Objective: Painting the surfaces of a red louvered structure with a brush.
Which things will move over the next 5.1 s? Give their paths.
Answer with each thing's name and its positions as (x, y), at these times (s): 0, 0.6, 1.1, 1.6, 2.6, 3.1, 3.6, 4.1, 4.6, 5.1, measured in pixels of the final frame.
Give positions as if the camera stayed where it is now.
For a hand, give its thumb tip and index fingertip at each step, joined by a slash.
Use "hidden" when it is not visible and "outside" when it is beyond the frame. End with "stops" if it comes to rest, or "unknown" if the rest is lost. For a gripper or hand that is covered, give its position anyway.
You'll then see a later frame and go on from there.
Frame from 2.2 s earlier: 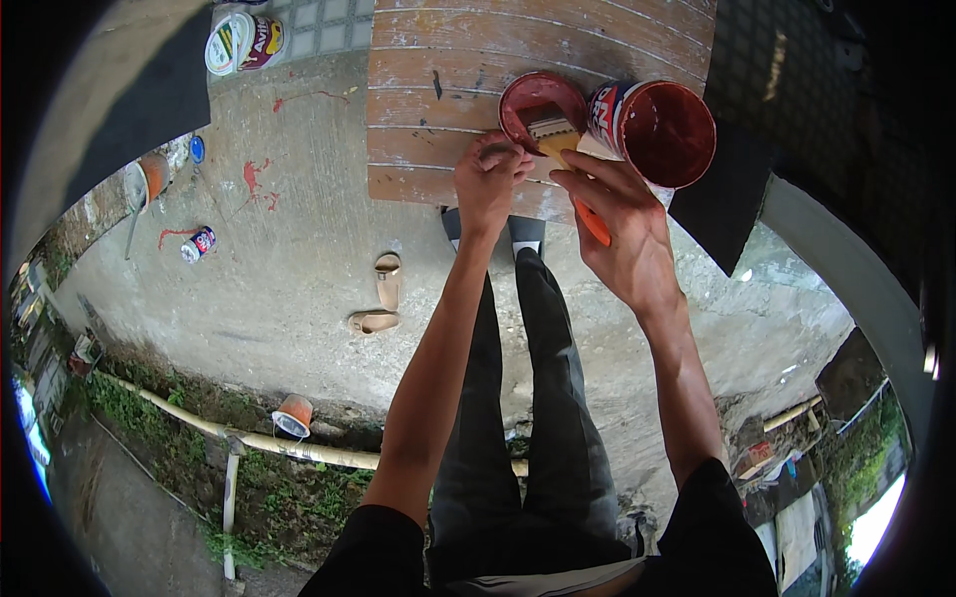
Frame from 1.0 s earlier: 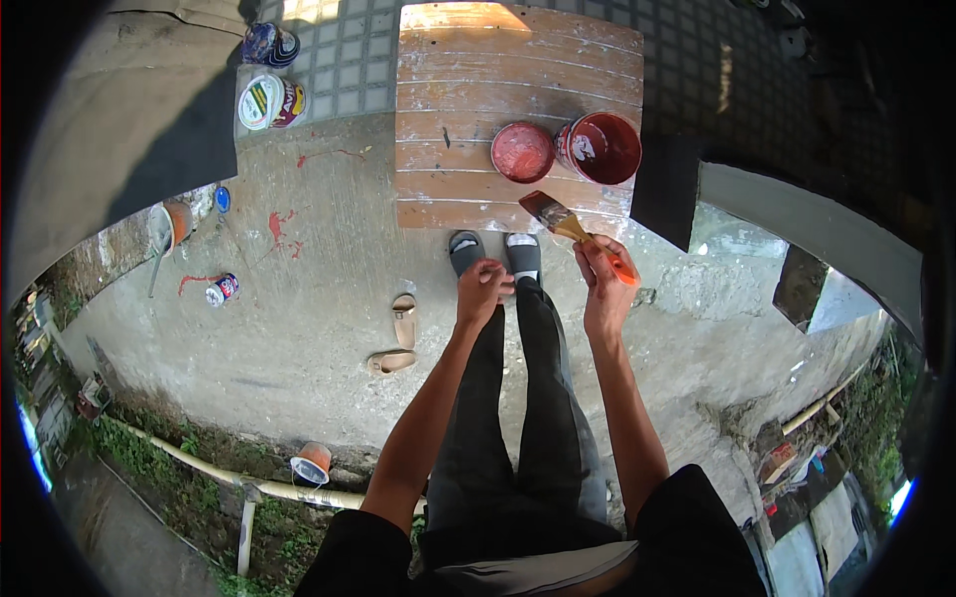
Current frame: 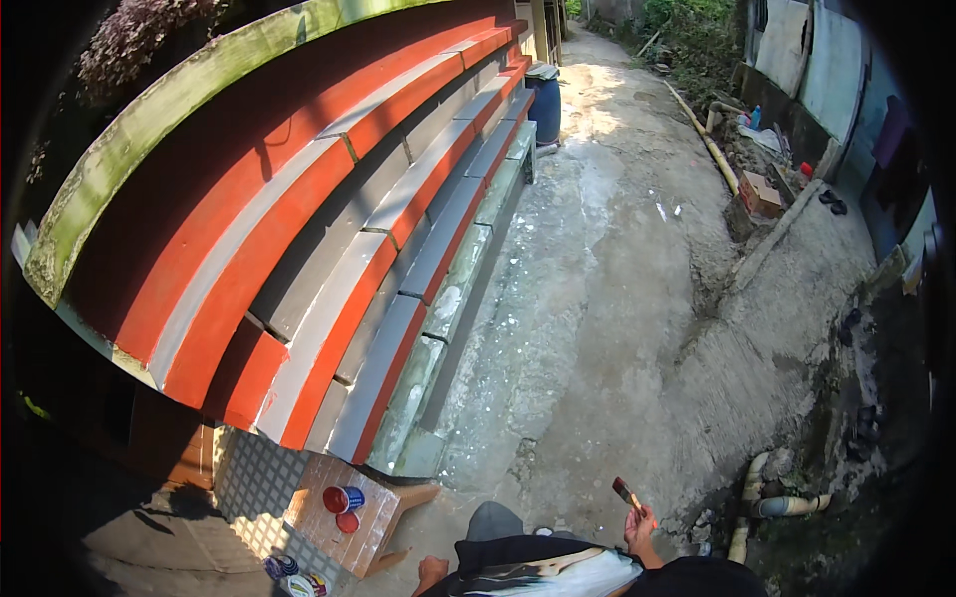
paintbrush with yellow-orange handle: (635, 503) (699, 427) (684, 311) (654, 212) (562, 84) (527, 70) (528, 56) stops
left hand: (445, 561)/(434, 564) (528, 377)/(525, 386) (536, 305)/(534, 314) (533, 280)/(527, 285) (511, 78)/(508, 80) (495, 75)/(483, 66) stops
right hand: (645, 504)/(640, 504) (714, 438)/(709, 439) (695, 311)/(691, 316) (665, 212)/(663, 214) (572, 83)/(568, 85) (537, 69)/(532, 71) (532, 53)/(530, 56) stops

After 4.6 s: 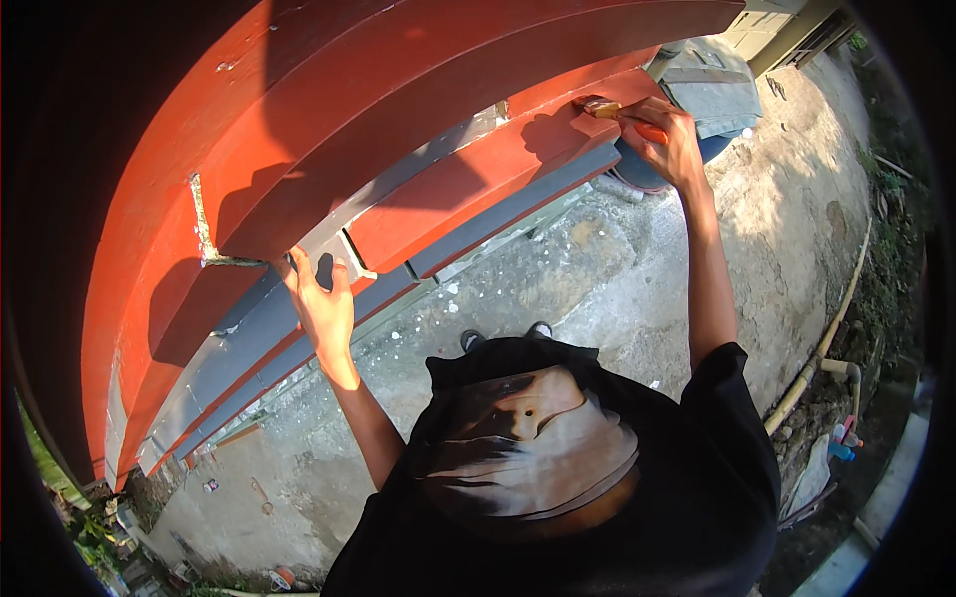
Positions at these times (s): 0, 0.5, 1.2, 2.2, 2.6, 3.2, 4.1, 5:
paintbrush with yellow-orange handle: (615, 113) (607, 121) (552, 153) (573, 143) (628, 112) (595, 123) (545, 174) (520, 173)
right hand: (630, 127)/(626, 112) (619, 137)/(615, 122) (570, 176)/(561, 156) (589, 166)/(580, 145) (631, 127)/(631, 113) (600, 146)/(599, 127) (559, 194)/(558, 182) (537, 197)/(529, 186)

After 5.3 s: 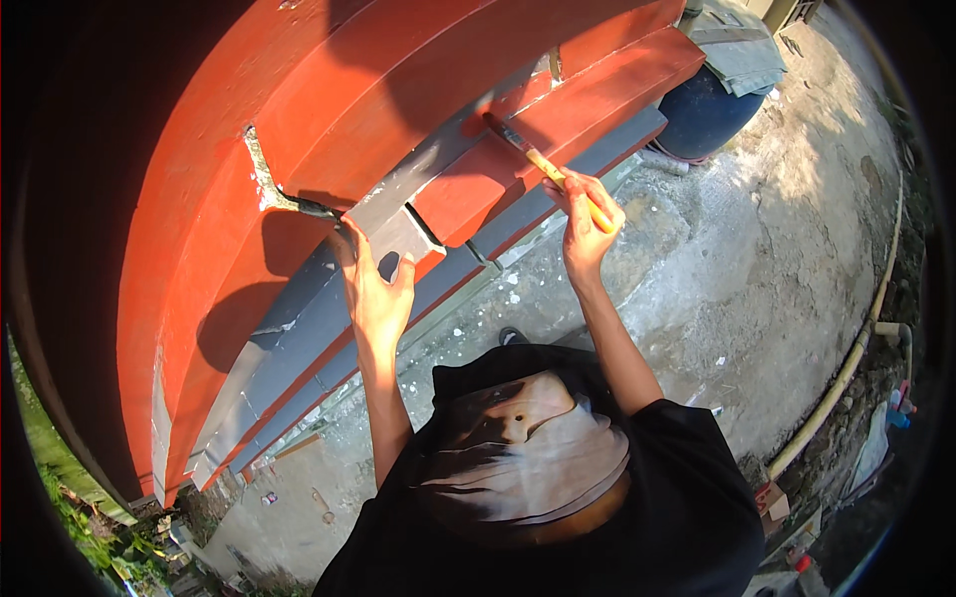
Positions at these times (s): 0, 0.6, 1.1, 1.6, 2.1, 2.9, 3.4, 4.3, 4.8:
paintbrush with yellow-orange handle: (548, 169) (611, 129) (576, 131) (546, 159) (546, 166) (606, 117) (583, 122) (564, 143) (596, 122)
right hand: (571, 179)/(562, 169) (637, 148)/(622, 138) (599, 153)/(588, 144) (572, 172)/(558, 169) (579, 174)/(563, 171) (629, 134)/(620, 127) (607, 132)/(595, 128) (586, 163)/(577, 154) (606, 149)/(599, 138)

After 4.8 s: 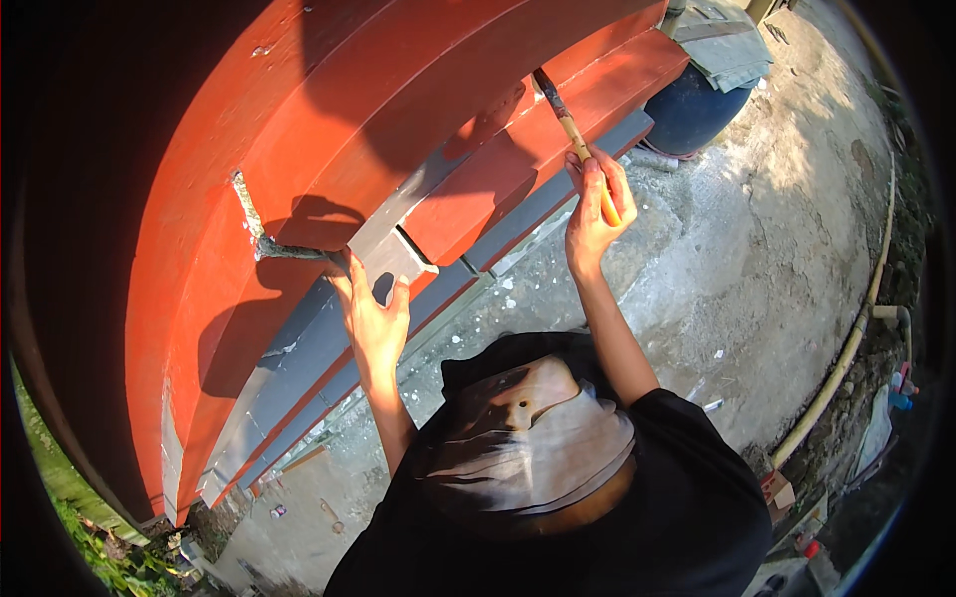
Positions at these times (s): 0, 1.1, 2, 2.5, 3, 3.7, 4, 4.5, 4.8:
paintbrush with yellow-orange handle: (575, 137) (505, 190) (569, 136) (512, 183) (590, 141) (566, 139) (541, 157) (552, 159) (535, 172)
right hand: (586, 164)/(579, 153) (530, 197)/(519, 189) (583, 157)/(573, 147) (533, 192)/(521, 187) (635, 151)/(604, 146) (583, 148)/(578, 141) (566, 155)/(554, 158) (583, 153)/(569, 156) (568, 161)/(554, 167)

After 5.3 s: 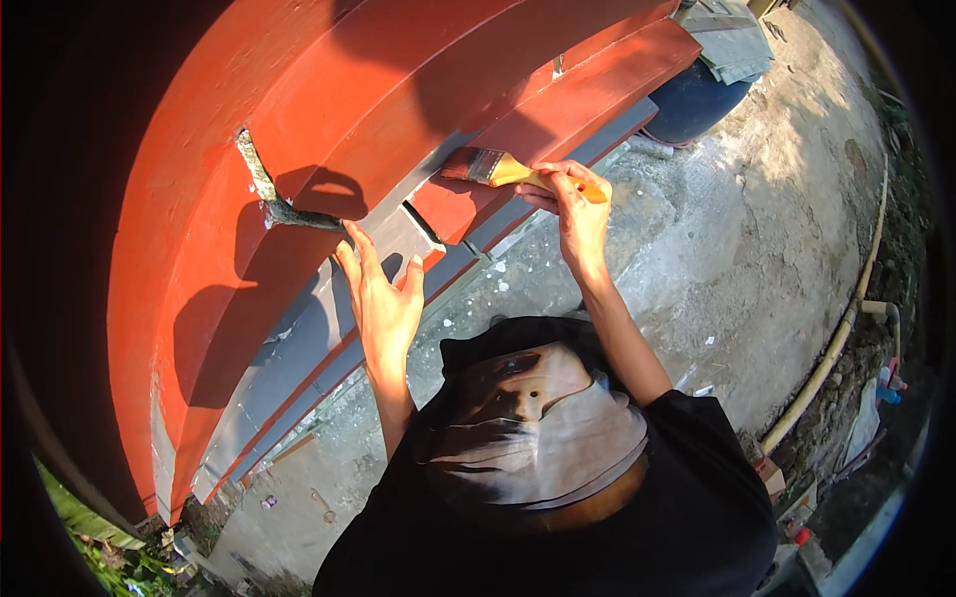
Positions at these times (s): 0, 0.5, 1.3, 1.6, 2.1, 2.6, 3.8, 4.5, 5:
paintbrush with yellow-orange handle: (518, 173) (519, 163) (472, 204) (566, 146) (537, 164) (444, 225) (509, 160) (528, 158) (508, 164)
right hand: (555, 165)/(538, 169) (524, 195)/(532, 170) (496, 233)/(490, 206) (566, 176)/(571, 161) (542, 183)/(548, 160) (462, 255)/(458, 229) (516, 186)/(524, 164) (527, 201)/(535, 176) (521, 194)/(529, 174)

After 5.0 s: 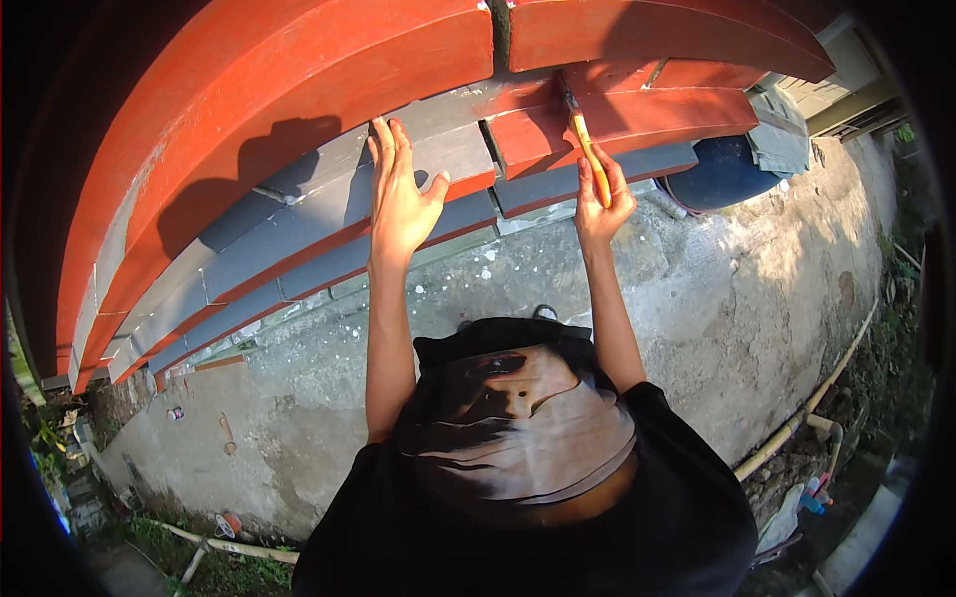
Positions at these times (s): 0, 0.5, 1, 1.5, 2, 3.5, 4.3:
paintbrush with yellow-orange handle: (581, 131) (628, 138) (585, 125) (533, 138) (542, 139) (547, 136) (583, 134)
right hand: (583, 160)/(594, 148) (625, 155)/(632, 147) (589, 148)/(597, 137) (545, 172)/(554, 152) (554, 167)/(565, 146) (563, 165)/(566, 147) (593, 155)/(597, 142)

